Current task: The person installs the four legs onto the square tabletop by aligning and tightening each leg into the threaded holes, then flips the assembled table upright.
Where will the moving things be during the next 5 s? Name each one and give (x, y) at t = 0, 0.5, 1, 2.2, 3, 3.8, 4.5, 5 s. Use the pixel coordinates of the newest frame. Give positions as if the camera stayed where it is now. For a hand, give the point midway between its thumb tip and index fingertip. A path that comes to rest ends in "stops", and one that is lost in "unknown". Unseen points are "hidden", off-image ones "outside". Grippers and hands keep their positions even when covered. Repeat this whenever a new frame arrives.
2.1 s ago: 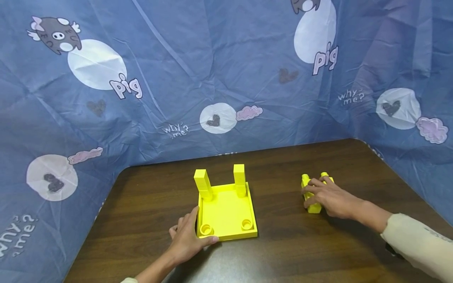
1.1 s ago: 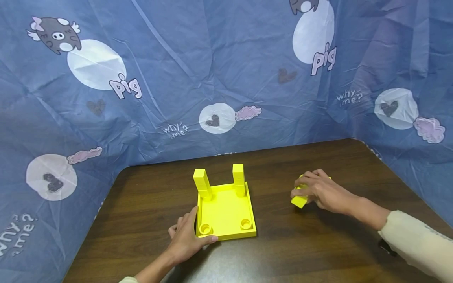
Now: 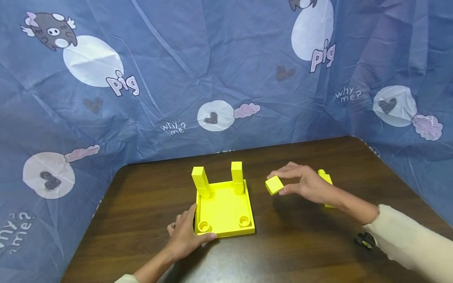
yellow table leg: (275, 188) (256, 197) (246, 208) stops
right hand: (269, 183) (253, 189) (244, 197) (236, 196) (238, 188) (235, 198) (237, 197) (236, 193)

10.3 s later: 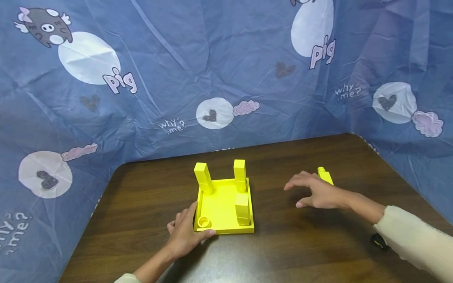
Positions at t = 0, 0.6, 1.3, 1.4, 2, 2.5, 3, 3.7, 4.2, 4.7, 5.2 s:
yellow table leg: (328, 186) (328, 186) (327, 187) (327, 187) (327, 187) (325, 191) (315, 187) (286, 182) (254, 174) (231, 181) (207, 199)
right hand: (285, 196) (316, 195) (324, 190) (323, 190) (322, 192) (316, 189) (305, 185) (278, 180) (250, 170) (229, 173) (206, 189)

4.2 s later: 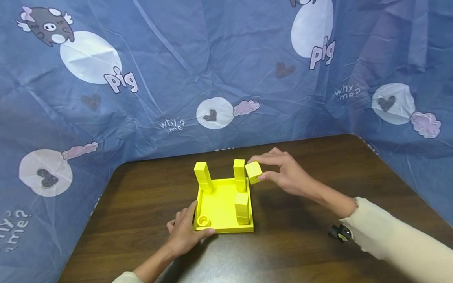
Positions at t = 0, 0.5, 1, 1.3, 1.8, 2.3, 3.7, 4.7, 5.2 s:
yellow table leg: (253, 173) (232, 179) (207, 197) (199, 205) (195, 210) (196, 209) (198, 207) (198, 210) (199, 211)
right hand: (250, 169) (229, 172) (206, 188) (196, 194) (189, 200) (193, 198) (191, 197) (189, 199) (192, 203)

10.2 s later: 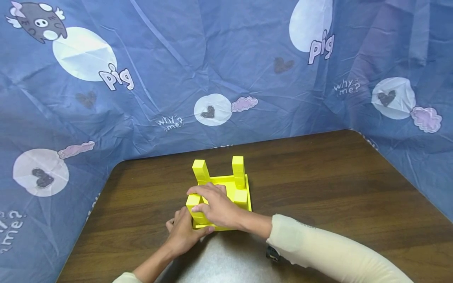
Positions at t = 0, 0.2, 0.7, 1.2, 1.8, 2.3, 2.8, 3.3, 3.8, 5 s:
yellow square tabletop with two legs attached: (223, 203) (223, 203) (222, 203) (223, 203) (223, 203) (223, 203) (222, 203) (224, 205) (223, 203) (232, 208)
yellow table leg: (241, 204) (241, 204) (241, 204) (241, 204) (241, 204) (241, 204) (241, 206) (243, 207) (245, 200) (255, 177)
yellow table leg: (197, 209) (197, 209) (197, 209) (197, 209) (197, 209) (197, 209) (198, 209) (199, 212) (198, 206) (200, 186)
left hand: (207, 214) (207, 215) (205, 213) (191, 206) (190, 197) (193, 205) (193, 204) (193, 200) (191, 200) (190, 203)
right hand: (189, 199) (189, 199) (187, 190) (210, 174) (244, 179) (249, 203) (248, 201) (249, 199) (250, 196) (265, 191)

